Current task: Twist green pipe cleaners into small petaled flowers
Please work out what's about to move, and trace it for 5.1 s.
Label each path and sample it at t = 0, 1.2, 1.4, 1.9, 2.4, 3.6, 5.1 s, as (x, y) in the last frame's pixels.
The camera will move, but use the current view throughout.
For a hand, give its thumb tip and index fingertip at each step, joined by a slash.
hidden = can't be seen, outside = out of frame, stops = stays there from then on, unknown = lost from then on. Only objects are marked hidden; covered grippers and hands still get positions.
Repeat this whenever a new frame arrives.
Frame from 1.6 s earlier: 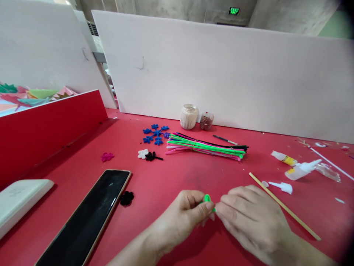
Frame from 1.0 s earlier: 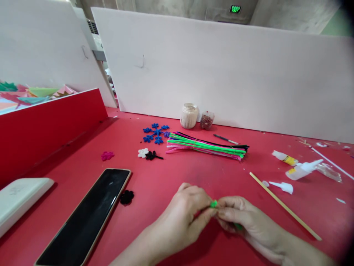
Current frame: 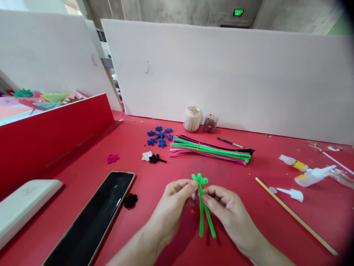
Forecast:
green pipe cleaner flower: (200, 184) (199, 184) (201, 184) (208, 192) (211, 198) (214, 189) (210, 197)
left hand: (198, 182)/(198, 198) (205, 185)/(208, 194) (206, 186)/(206, 199) (213, 197)/(218, 210) (216, 205)/(213, 222) (214, 202)/(218, 219) (218, 202)/(221, 216)
right hand: (202, 197)/(195, 198) (208, 199)/(210, 204) (210, 195)/(207, 199) (213, 191)/(213, 200) (213, 196)/(218, 206) (214, 186)/(220, 199) (216, 195)/(218, 203)

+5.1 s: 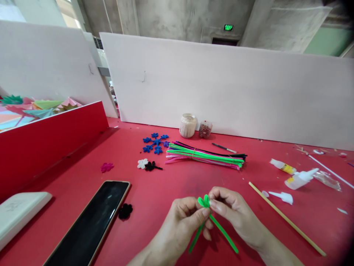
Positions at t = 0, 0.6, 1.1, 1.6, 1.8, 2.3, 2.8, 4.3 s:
left hand: (213, 208)/(216, 222) (215, 210)/(218, 223) (209, 205)/(215, 212) (209, 208)/(213, 216) (211, 207)/(214, 223) (215, 213)/(217, 229) (214, 214)/(213, 227) (209, 203)/(211, 216)
right hand: (212, 202)/(213, 210) (211, 203)/(216, 210) (212, 199)/(218, 211) (209, 199)/(207, 204) (207, 201)/(209, 211) (208, 200)/(208, 210) (207, 203)/(207, 211) (209, 211)/(208, 221)

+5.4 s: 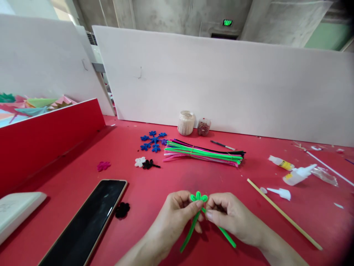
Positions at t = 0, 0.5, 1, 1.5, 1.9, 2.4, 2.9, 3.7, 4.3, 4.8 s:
left hand: (207, 200)/(205, 212) (205, 195)/(202, 207) (201, 195)/(201, 203) (202, 196)/(200, 203) (203, 197)/(201, 209) (206, 197)/(204, 207) (205, 198)/(206, 203) (202, 198)/(203, 204) (202, 198)/(204, 207) (205, 199)/(206, 206)
right hand: (205, 213)/(210, 222) (206, 207)/(211, 216) (205, 201)/(211, 212) (207, 193)/(209, 206) (206, 193)/(207, 204) (206, 194)/(205, 202) (207, 194)/(205, 202) (203, 198)/(204, 204) (204, 196)/(204, 203) (207, 194)/(211, 205)

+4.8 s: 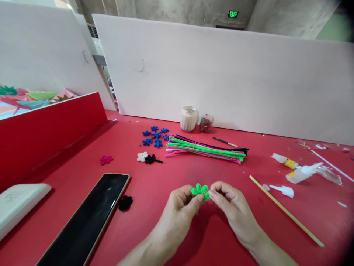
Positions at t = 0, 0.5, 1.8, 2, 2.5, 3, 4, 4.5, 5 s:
left hand: (208, 195)/(209, 202) (206, 195)/(210, 204) (211, 198)/(206, 215) (208, 196)/(207, 208) (206, 195)/(208, 205) (206, 196)/(206, 206) (208, 198)/(209, 205) (205, 194)/(202, 205) (205, 193)/(203, 200)
right hand: (210, 190)/(213, 201) (210, 190)/(215, 202) (208, 194)/(209, 204) (208, 192)/(208, 202) (207, 196)/(209, 201) (207, 194)/(209, 200) (211, 190)/(214, 199) (212, 196)/(216, 206) (212, 197)/(217, 207)

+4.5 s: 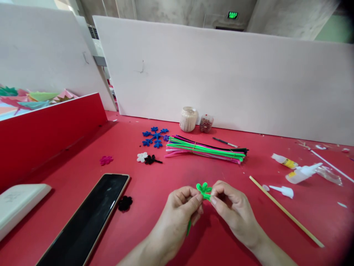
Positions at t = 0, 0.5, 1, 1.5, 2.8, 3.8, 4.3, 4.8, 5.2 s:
green pipe cleaner flower: (204, 191) (204, 191) (206, 196) (207, 199) (207, 201) (200, 190) stops
left hand: (204, 194)/(202, 205) (205, 194)/(203, 201) (208, 199)/(209, 208) (213, 207)/(208, 212) (214, 209)/(207, 219) (205, 194)/(204, 201) (205, 194)/(206, 202) (202, 191)/(201, 201) (205, 193)/(203, 203)
right hand: (212, 196)/(216, 207) (212, 197)/(217, 207) (211, 196)/(214, 207) (210, 196)/(215, 206) (205, 201)/(207, 209) (208, 198)/(209, 207) (208, 197)/(208, 207) (214, 193)/(208, 192) (210, 200)/(202, 196)

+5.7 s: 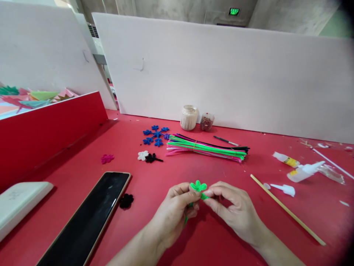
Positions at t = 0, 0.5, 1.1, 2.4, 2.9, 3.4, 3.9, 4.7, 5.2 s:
green pipe cleaner flower: (199, 188) (199, 188) (199, 189) (201, 186) (205, 189) (206, 189) (208, 193) (207, 190) (202, 187)
left hand: (202, 194)/(200, 198) (203, 192)/(204, 199) (204, 194)/(202, 202) (203, 189)/(201, 199) (207, 195)/(205, 205) (207, 194)/(207, 203) (212, 200)/(210, 209) (208, 194)/(208, 207) (202, 190)/(203, 201)
right hand: (207, 199)/(205, 198) (209, 198)/(206, 197) (212, 202)/(203, 195) (212, 198)/(210, 191) (211, 199)/(209, 204) (212, 189)/(211, 198) (210, 195)/(214, 204) (208, 192)/(208, 202) (210, 188)/(206, 194)

